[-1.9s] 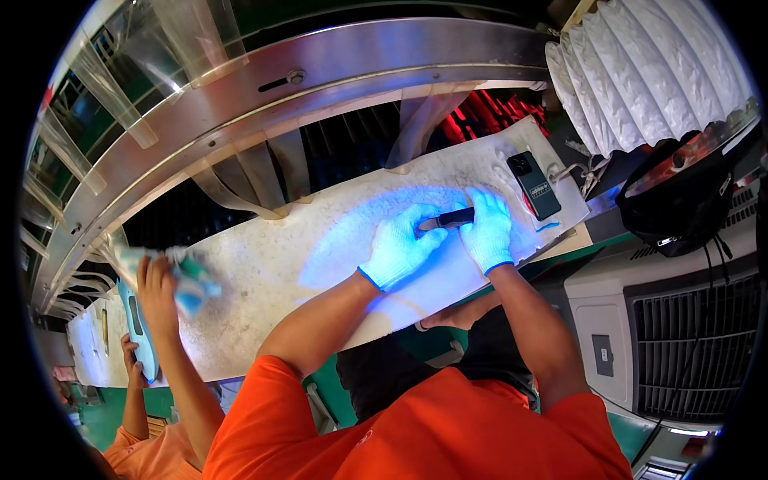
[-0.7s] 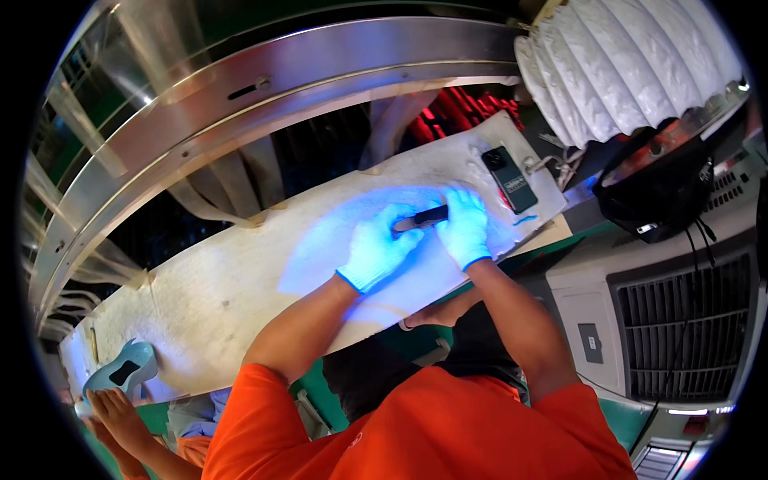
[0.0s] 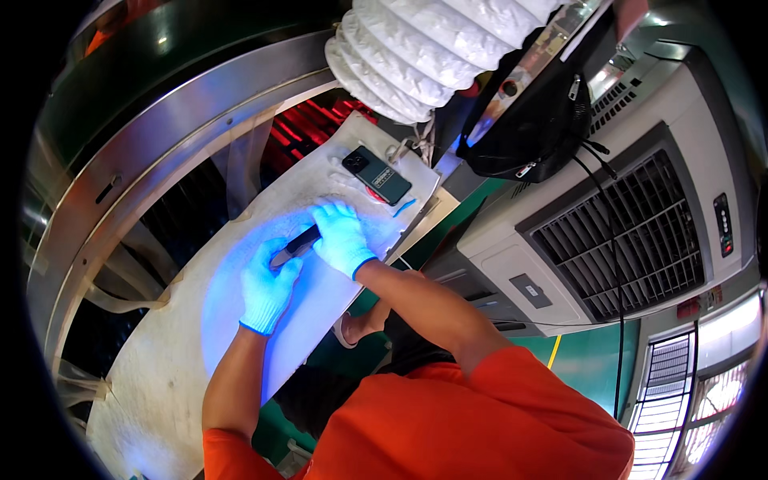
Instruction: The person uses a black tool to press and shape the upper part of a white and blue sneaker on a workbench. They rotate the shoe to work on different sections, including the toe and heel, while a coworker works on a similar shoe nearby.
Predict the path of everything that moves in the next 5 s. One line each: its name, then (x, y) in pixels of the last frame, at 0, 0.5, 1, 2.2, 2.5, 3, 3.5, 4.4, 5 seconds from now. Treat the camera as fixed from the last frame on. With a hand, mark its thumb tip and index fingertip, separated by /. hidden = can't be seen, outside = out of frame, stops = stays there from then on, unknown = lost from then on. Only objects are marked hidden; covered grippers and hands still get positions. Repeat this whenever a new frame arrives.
black-handled hand tool with metal tip: (299, 242) (298, 242) (299, 242) (298, 240) (298, 241) (297, 240) (299, 244) (299, 243) (313, 232)
right hand: (318, 241)/(313, 210) (317, 242)/(312, 212) (316, 242)/(312, 215) (315, 239)/(311, 213) (317, 238)/(311, 214) (316, 241)/(311, 212) (317, 237)/(312, 213) (317, 238)/(312, 214) (323, 215)/(346, 171)

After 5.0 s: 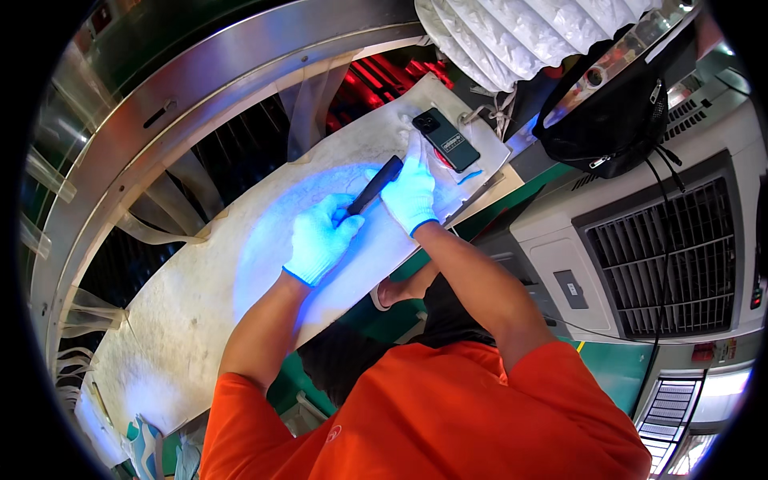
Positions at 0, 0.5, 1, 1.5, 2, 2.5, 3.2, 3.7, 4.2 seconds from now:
black-handled hand tool with metal tip: (373, 187) (376, 188) (374, 179) (300, 161) (289, 158) (283, 163) (284, 194) (281, 182) (280, 183)
left hand: (359, 222)/(348, 204) (360, 218)/(350, 199) (356, 194)/(349, 176) (331, 174)/(300, 169) (324, 178)/(281, 165) (197, 281)/(173, 287) stops
right hand: (384, 171)/(415, 131) (377, 172)/(423, 128) (381, 187)/(377, 159) (295, 169)/(293, 152) (288, 165)/(284, 154) (281, 169)/(276, 157) (273, 186)/(273, 228) (262, 170)/(269, 205) (260, 180)/(267, 209)

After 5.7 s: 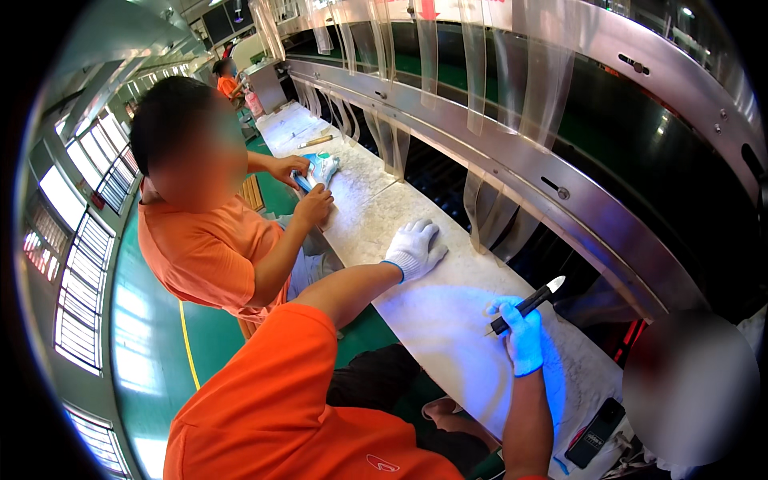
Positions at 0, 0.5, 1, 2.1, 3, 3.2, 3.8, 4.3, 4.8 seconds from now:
black-handled hand tool with metal tip: (527, 305) (525, 307) (489, 304) (506, 306) (514, 306) (508, 308) (515, 303) (528, 305) (526, 307)
right hand: (503, 306)/(497, 306) (499, 311)/(494, 309) (470, 328)/(481, 297) (498, 314)/(496, 296) (508, 318)/(505, 300) (502, 320)/(500, 300) (516, 317)/(510, 307) (529, 307)/(511, 312) (523, 308)/(510, 312)

